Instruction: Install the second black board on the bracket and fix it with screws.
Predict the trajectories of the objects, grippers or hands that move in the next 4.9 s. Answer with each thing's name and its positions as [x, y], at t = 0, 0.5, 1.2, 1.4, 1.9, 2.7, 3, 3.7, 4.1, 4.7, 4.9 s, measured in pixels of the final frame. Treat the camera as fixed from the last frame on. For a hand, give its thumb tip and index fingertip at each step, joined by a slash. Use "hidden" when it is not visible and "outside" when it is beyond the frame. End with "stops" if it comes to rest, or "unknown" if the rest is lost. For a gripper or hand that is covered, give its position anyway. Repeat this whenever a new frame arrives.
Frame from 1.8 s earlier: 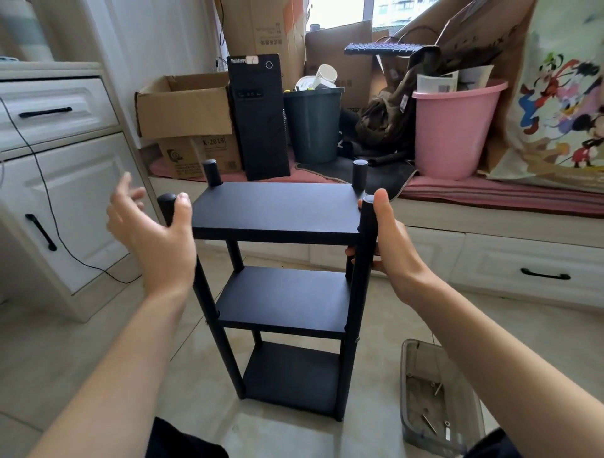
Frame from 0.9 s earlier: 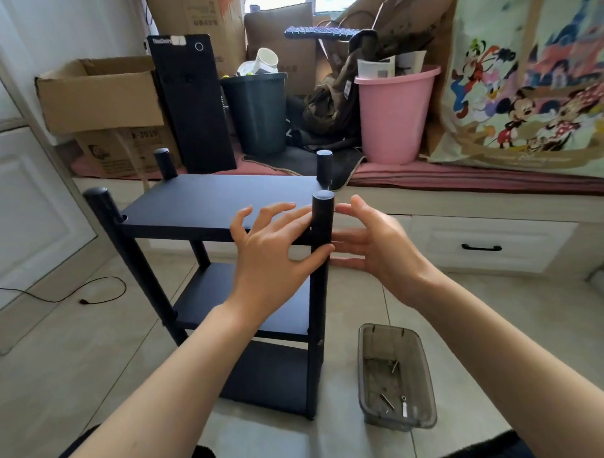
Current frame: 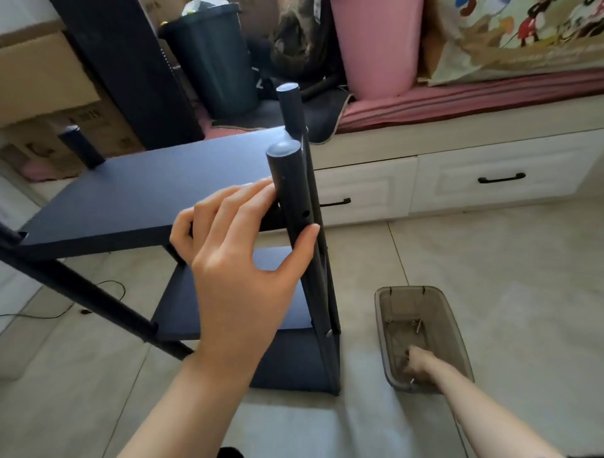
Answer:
black three-tier shelf rack: [208, 274] [210, 261] [172, 323] [172, 323] [169, 328] [178, 319] [178, 319] [183, 317] stops
silver screw: hidden hidden [366, 309] [349, 277] [310, 235] [305, 236] [302, 236] [301, 235] [301, 232] [297, 230] [297, 230]
left hand: [306, 220]/[278, 187] [324, 232]/[270, 185] [254, 214]/[250, 230] [255, 226]/[265, 256] [268, 208]/[294, 204] [275, 205]/[292, 202] stops
right hand: [406, 373]/[412, 362] [412, 365]/[406, 359] [366, 295]/[366, 293] [361, 255]/[359, 255] [332, 238]/[344, 223] [322, 237]/[339, 225] [316, 236]/[332, 227] [313, 234]/[328, 226] [313, 230]/[328, 223] [304, 223]/[317, 217] [301, 223]/[316, 221]

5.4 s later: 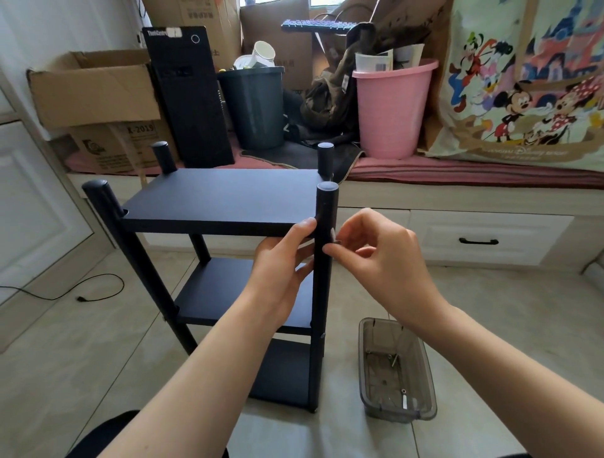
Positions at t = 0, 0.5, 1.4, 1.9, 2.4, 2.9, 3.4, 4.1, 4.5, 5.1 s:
right hand: [325, 245]/[339, 240] [333, 237]/[339, 237] stops

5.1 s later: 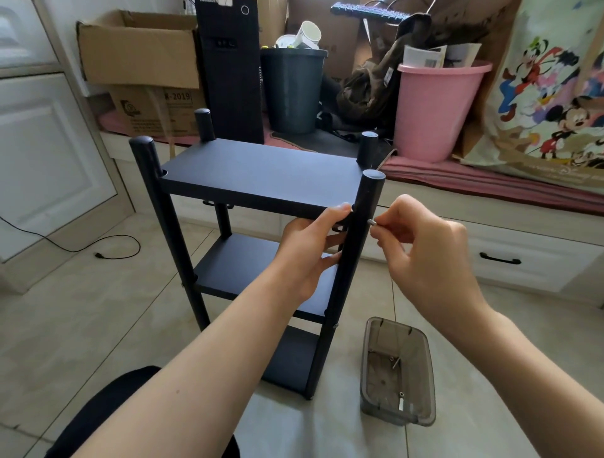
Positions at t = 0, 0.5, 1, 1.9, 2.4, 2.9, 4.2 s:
silver screw: [371, 222] [369, 222] [382, 221] [386, 223] [380, 227] [382, 225] hidden
left hand: [346, 208]/[356, 219] [344, 207]/[353, 216] [357, 211]/[365, 217] [362, 208]/[370, 214] [360, 209]/[367, 214] [360, 210]/[368, 215] [372, 225]/[349, 204]
right hand: [375, 228]/[379, 231] [372, 228]/[378, 229] [382, 226]/[388, 225] [388, 229]/[395, 235] [380, 226]/[387, 226] [382, 222]/[388, 224] [351, 193]/[331, 199]

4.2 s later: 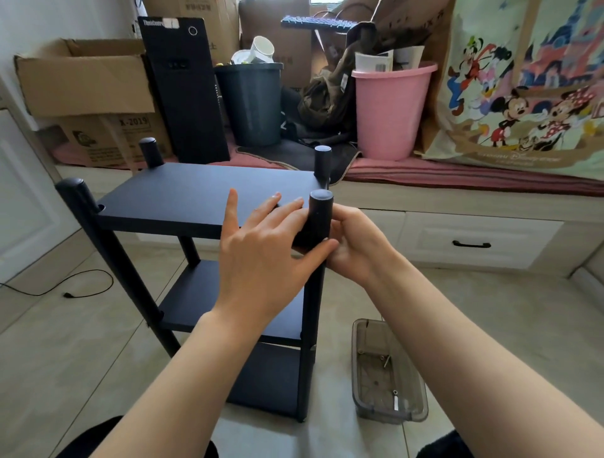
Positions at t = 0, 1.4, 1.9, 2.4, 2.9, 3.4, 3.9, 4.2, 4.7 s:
black three-tier shelf rack: [226, 293] [285, 272] [291, 268] [296, 264] [263, 284] [241, 298] [178, 299] [120, 328] [146, 339]
left hand: [330, 236]/[308, 216] [320, 227]/[296, 223] unknown
right hand: [309, 206]/[290, 214] [374, 362]/[374, 368] [383, 355]/[377, 363] [379, 354]/[371, 365] [373, 295]/[369, 296] [330, 277]/[315, 285] [251, 211]/[242, 225] [145, 223]/[151, 231] [128, 287]/[136, 297]

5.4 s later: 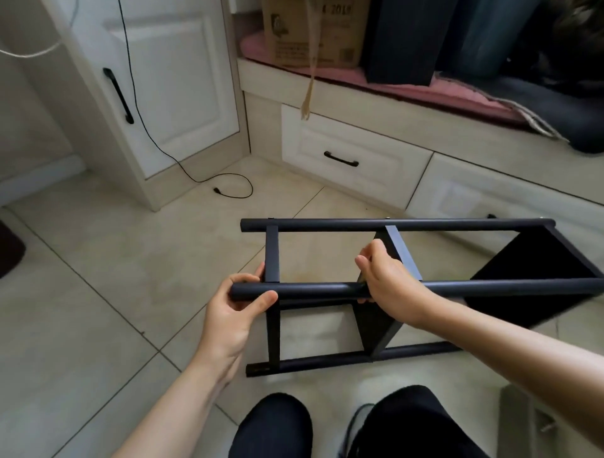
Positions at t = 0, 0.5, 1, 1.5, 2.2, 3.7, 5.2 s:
black three-tier shelf rack: [385, 297] [375, 294] [364, 274] [362, 281] stops
silver screw: hidden hidden [266, 297] [260, 326] stops
left hand: [272, 296]/[256, 285] [263, 311]/[251, 300] [272, 299]/[285, 256] [270, 326]/[276, 295] [267, 331]/[275, 298] [268, 331]/[276, 300] [268, 326]/[278, 294]
right hand: [356, 252]/[358, 266] [324, 261]/[328, 266] [285, 284]/[281, 285] [269, 294]/[267, 296] [265, 313]/[266, 314] [262, 317]/[267, 321] [269, 314]/[268, 318]

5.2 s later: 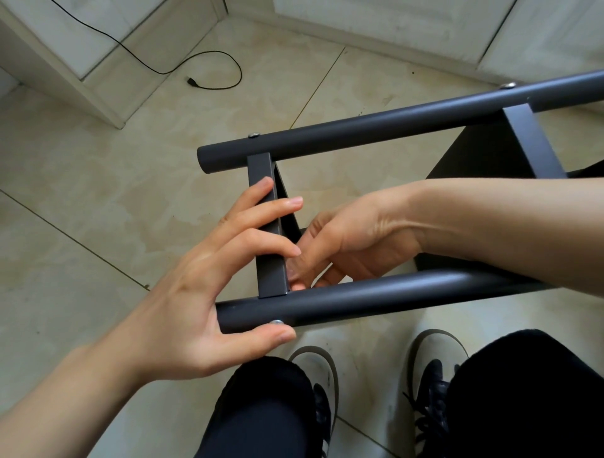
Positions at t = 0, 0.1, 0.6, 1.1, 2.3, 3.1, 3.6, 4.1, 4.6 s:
right hand: [292, 288]/[291, 296] [284, 282]/[293, 292] [280, 282]/[290, 292] [281, 288]/[287, 296] [279, 285]/[295, 296] [289, 285]/[294, 297] [279, 282]/[293, 296] [284, 285]/[294, 291] [283, 285]/[294, 290]

